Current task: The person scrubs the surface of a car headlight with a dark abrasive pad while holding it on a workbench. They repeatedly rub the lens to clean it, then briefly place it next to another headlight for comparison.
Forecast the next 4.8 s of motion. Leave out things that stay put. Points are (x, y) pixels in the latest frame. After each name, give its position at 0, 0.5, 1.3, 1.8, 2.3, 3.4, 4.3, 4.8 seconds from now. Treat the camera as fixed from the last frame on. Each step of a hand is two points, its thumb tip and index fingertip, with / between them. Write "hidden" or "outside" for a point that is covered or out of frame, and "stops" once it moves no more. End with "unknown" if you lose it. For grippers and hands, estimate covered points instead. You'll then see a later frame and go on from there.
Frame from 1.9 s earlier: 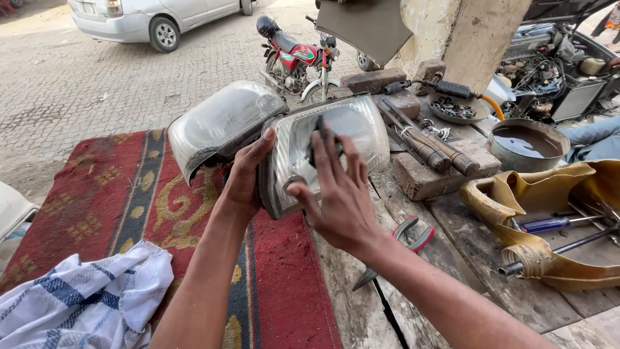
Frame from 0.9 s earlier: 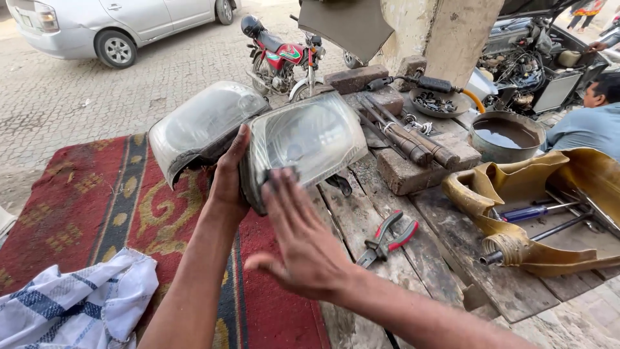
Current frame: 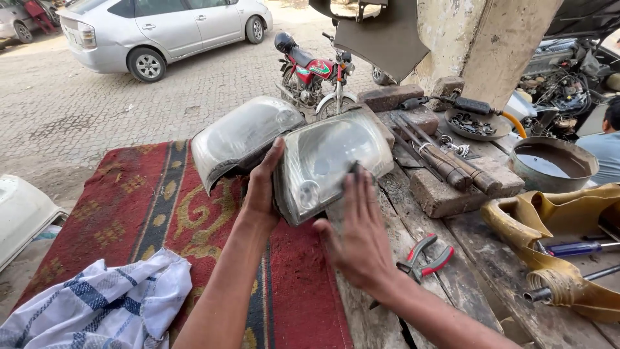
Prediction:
clear car headlight with black mounting tabs: (332, 163) (339, 171) (343, 171) (341, 169) (342, 167) (355, 166) (349, 166) (349, 168)
dark abrasive pad: (356, 173) (330, 126) (299, 170) (307, 195) (315, 163) (320, 147) (329, 156) (310, 177)
left hand: (289, 134)/(308, 149) (293, 144)/(310, 155) (285, 153)/(307, 162) (284, 151)/(303, 165) (284, 150)/(310, 157) (292, 154)/(316, 154) (293, 152)/(314, 163) (289, 152)/(303, 170)
right hand: (313, 218)/(344, 173) (312, 176)/(325, 130) (310, 194)/(295, 165) (327, 225)/(300, 200) (296, 216)/(305, 162) (278, 217)/(302, 151) (293, 207)/(312, 147) (286, 253)/(298, 185)

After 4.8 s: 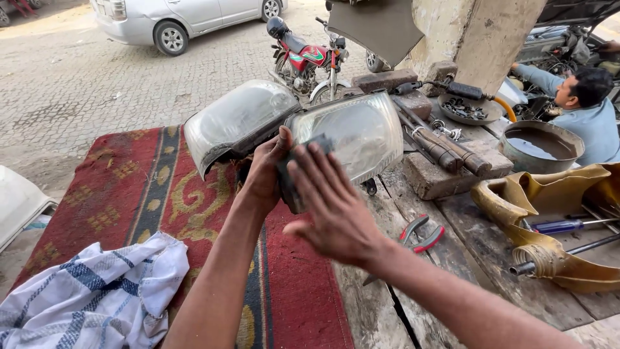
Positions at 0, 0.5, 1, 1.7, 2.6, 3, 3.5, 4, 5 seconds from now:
clear car headlight with black mounting tabs: (344, 147) (348, 143) (346, 142) (348, 150) (341, 152) (335, 149) (330, 148) (339, 153) (329, 153)
dark abrasive pad: (305, 155) (314, 128) (305, 169) (325, 133) (324, 157) (327, 160) (350, 151) (311, 131) (367, 101)
left hand: (284, 130)/(298, 150) (285, 126)/(293, 148) (287, 124)/(291, 151) (303, 127)/(317, 135) (291, 116)/(314, 138) (279, 125)/(311, 130) (282, 111)/(305, 139) (291, 124)/(308, 132) (288, 117)/(309, 136)
right hand: (282, 231)/(293, 163) (282, 203)/(296, 136) (284, 236)/(286, 181) (310, 166)/(319, 117) (298, 219)/(315, 152) (305, 216)/(321, 156) (322, 184)/(354, 149) (292, 175)/(307, 123) (372, 120)/(369, 87)

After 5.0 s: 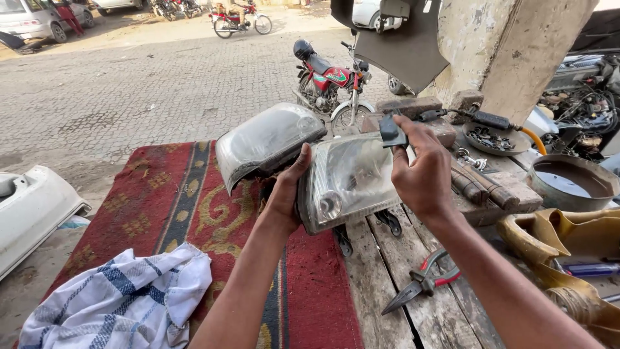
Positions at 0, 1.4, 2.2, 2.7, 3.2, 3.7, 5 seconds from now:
dark abrasive pad: (391, 132) (367, 176) (380, 145) (361, 169) (387, 177) (303, 200) (340, 153)
left hand: (317, 145)/(335, 163) (303, 145)/(326, 162) (303, 148)/(328, 163) (307, 148)/(332, 162) (307, 152)/(330, 163) (309, 145)/(337, 167) (296, 151)/(326, 163)
right hand: (396, 150)/(394, 119) (354, 210)/(365, 169) (371, 146)/(378, 141) (338, 196)/(359, 166) (360, 201)/(387, 175) (275, 255)/(288, 201) (315, 182)/(336, 146)

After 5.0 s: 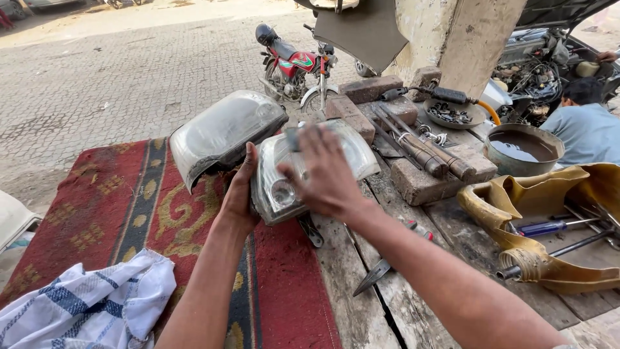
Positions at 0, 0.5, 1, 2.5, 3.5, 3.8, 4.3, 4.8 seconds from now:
dark abrasive pad: (298, 138) (322, 163) (283, 140) (312, 136) (335, 156) (321, 174) (360, 150) (364, 158)
right hand: (274, 170)/(296, 130) (307, 209)/(322, 157) (263, 171)/(275, 135) (311, 151)/(309, 151) (312, 187)/(337, 153) (289, 224)/(320, 174) (340, 165)/(367, 147) (345, 158)/(370, 153)

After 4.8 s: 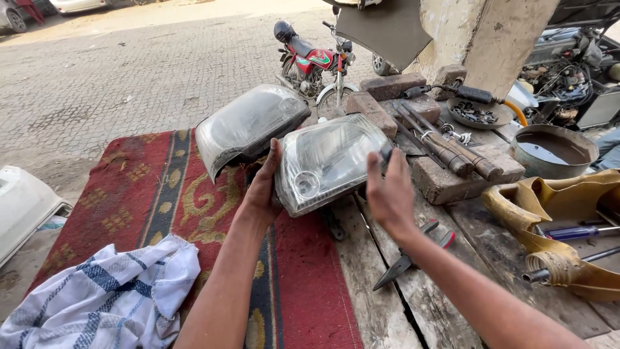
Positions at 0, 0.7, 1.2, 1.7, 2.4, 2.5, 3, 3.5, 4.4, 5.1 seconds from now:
dark abrasive pad: (387, 153) (288, 196) (337, 147) (302, 175) (332, 125) (316, 130) (339, 154) (329, 179) (465, 94) hidden
right hand: (369, 152)/(392, 149) (276, 267)/(280, 203) (327, 185)/(342, 147) (293, 225)/(304, 171) (324, 149)/(335, 126) (298, 148)/(313, 137) (331, 192)/(345, 153) (312, 242)/(330, 179) (475, 98)/(488, 109) (505, 128)/(531, 152)

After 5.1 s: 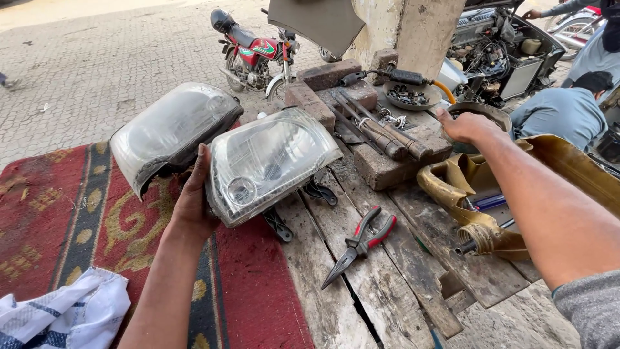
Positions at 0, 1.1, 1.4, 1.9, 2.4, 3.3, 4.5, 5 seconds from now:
dark abrasive pad: hidden (269, 130) (293, 131) (265, 154) (235, 180) (263, 187) (318, 133) (281, 152)
left hand: (206, 145)/(237, 149) (204, 138)/(238, 149) (205, 139)/(235, 153) (201, 141)/(230, 159) (197, 142)/(234, 149) (205, 133)/(237, 148) stops
right hand: (435, 107)/(460, 127) (258, 155)/(268, 128) (285, 156)/(293, 127) (265, 126)/(263, 119) (234, 231)/(233, 172) (253, 251)/(260, 183) (300, 140)/(326, 131) (269, 191)/(286, 148)

